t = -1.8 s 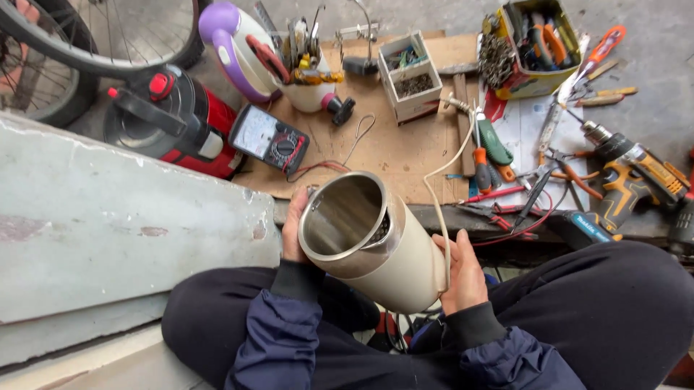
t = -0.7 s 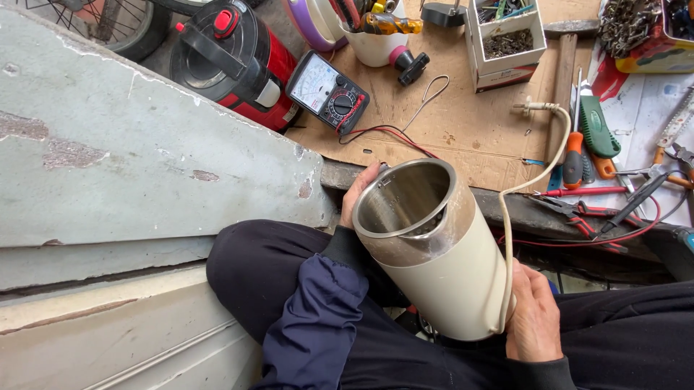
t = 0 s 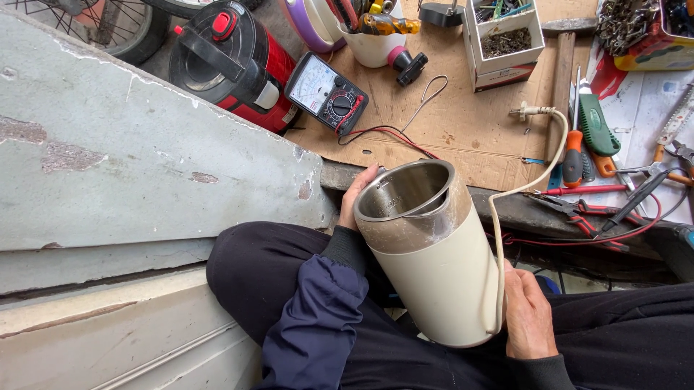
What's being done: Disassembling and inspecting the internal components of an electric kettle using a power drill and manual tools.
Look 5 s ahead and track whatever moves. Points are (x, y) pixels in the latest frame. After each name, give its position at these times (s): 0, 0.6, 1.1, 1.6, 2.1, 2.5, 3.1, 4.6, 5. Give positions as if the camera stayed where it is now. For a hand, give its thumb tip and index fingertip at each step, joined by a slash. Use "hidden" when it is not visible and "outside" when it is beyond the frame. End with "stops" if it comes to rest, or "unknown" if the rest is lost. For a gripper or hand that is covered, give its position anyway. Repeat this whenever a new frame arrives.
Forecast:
cream and brown electric kettle: (432, 255) (435, 254) (434, 257) (436, 259) (435, 261) (434, 232) (412, 202) (425, 163) (426, 163)
bent metal wire loop: (428, 95) (428, 95) (428, 95) (428, 95) (428, 95) (430, 95) hidden (423, 142) (421, 142)
left hand: (369, 169)/(384, 173) (371, 172)/(387, 169) (367, 172)/(385, 181) (369, 173)/(386, 180) (368, 176)/(390, 185) (372, 182)/(392, 182) (354, 169)/(389, 155) (400, 155)/(391, 138) (399, 154)/(396, 141)
right hand: (510, 266)/(493, 274) (505, 265)/(492, 266) (503, 264)/(487, 270) (506, 267)/(493, 274) (504, 269)/(490, 281) (425, 112)/(417, 105) (424, 80)/(420, 73) (443, 146)/(453, 160) (437, 147)/(449, 158)

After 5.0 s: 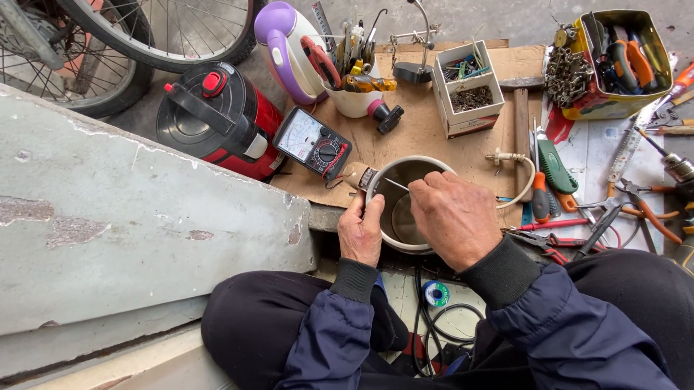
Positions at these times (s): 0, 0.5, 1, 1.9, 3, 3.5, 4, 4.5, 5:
cream and brown electric kettle: (406, 206) (405, 205) (402, 206) (397, 217) (418, 208) (422, 203) (426, 209) stops
bent metal wire loop: (399, 185) (394, 183) (384, 184) (373, 192) hidden (488, 178) stops
orange and black screwdriver: (539, 184) (539, 184) (539, 184) (539, 184) (539, 184) (536, 189) (566, 209) (654, 224) (693, 264)
left hand: (381, 200)/(376, 186) (383, 201)/(374, 184) (382, 203)/(371, 186) (378, 223)/(375, 191) (379, 193)/(372, 181) (376, 181)/(374, 171) (346, 205)/(347, 198) (366, 233)/(359, 205) (485, 285)/(488, 287)
right hand: (415, 195)/(427, 204) (414, 196)/(414, 192) (402, 193)/(412, 199) (398, 204)/(395, 206) (480, 166)/(473, 158) (530, 208)/(546, 196) (575, 239)/(573, 224) (659, 262)/(660, 226) (686, 287)/(662, 258)

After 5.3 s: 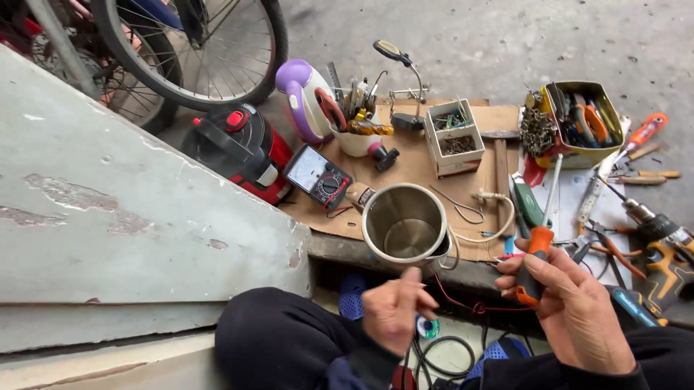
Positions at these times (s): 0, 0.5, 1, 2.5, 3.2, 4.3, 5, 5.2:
cream and brown electric kettle: (406, 227) (406, 227) (404, 198) (450, 202) (447, 203) (457, 211) (451, 211) (437, 201)
orange and black screwdriver: (539, 244) (520, 219) (466, 179) (533, 184) (529, 185) (545, 200) (530, 208) (508, 199)
left hand: (415, 278)/(428, 302) (287, 203)/(280, 182) (363, 204)/(364, 200) (378, 231)/(380, 231) (380, 231)/(381, 232) (381, 225)/(381, 223) (380, 223)/(381, 222) (371, 218)/(375, 217)
right hand: (541, 263)/(525, 261) (509, 237)/(500, 221) (427, 190)/(454, 185) (504, 197)/(515, 184) (500, 198)/(511, 182) (518, 207)/(525, 197) (502, 211)/(521, 206) (478, 202)/(497, 195)

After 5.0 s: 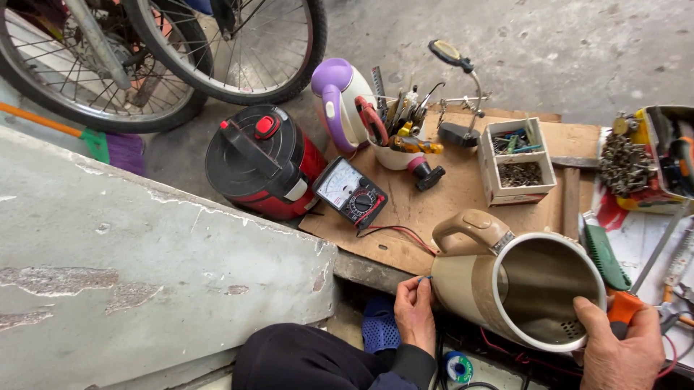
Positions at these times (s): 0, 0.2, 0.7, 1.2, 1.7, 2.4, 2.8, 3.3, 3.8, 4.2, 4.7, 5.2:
cream and brown electric kettle: (515, 287) (500, 275) (476, 247) (467, 245) (459, 244) stops
orange and black screwdriver: (625, 304) (597, 291) (547, 249) (548, 233) (539, 229) (535, 225) stops
small blue plastic piece: (427, 278) (423, 267) (418, 269) (414, 272) stops
left hand: (424, 283)/(425, 282) (414, 274)/(418, 272) (411, 274)/(415, 275) (419, 265)/(419, 266) (414, 267)/(419, 267) (418, 269)/(422, 270) (417, 270)/(421, 270) (411, 269)/(423, 266) (410, 268)/(420, 263) (415, 268)/(421, 265) (406, 269)/(422, 267) (414, 269)/(422, 266)
right hand: (587, 304)/(612, 300) (556, 291)/(583, 286) (517, 258)/(538, 243) (518, 237)/(537, 222) (515, 242)/(527, 222) (514, 239)/(523, 218) stops

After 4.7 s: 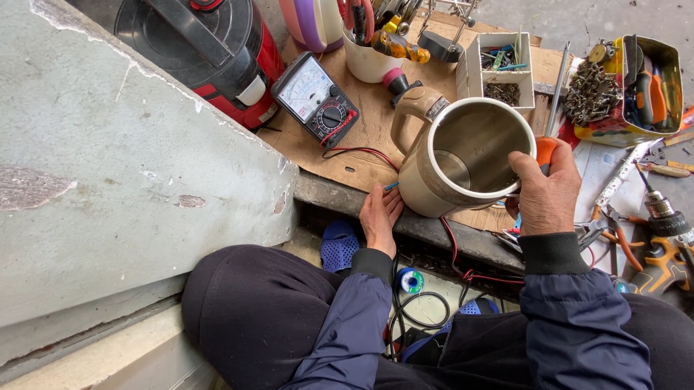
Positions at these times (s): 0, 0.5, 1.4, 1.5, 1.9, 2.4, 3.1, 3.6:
cream and brown electric kettle: (467, 157) (469, 157) (510, 187) stops
orange and black screwdriver: (545, 147) (548, 147) (619, 237) (648, 257) outside (598, 324) (594, 337) (587, 326)
small blue plastic piece: (390, 186) (395, 185) (449, 216) (449, 216) hidden hidden hidden hidden
left hand: (374, 186)/(389, 187) (385, 187)/(391, 186) (389, 217)/(392, 213) (385, 227)/(385, 225) (415, 243)/(413, 248) (612, 293)/(605, 272) (637, 292)/(623, 278) (644, 280)/(642, 261)
right hand: (520, 158)/(530, 141) (521, 157)/(533, 141) (617, 226)/(593, 219) (615, 260)/(583, 250) outside (593, 327)/(571, 320) (597, 349)/(582, 316) outside

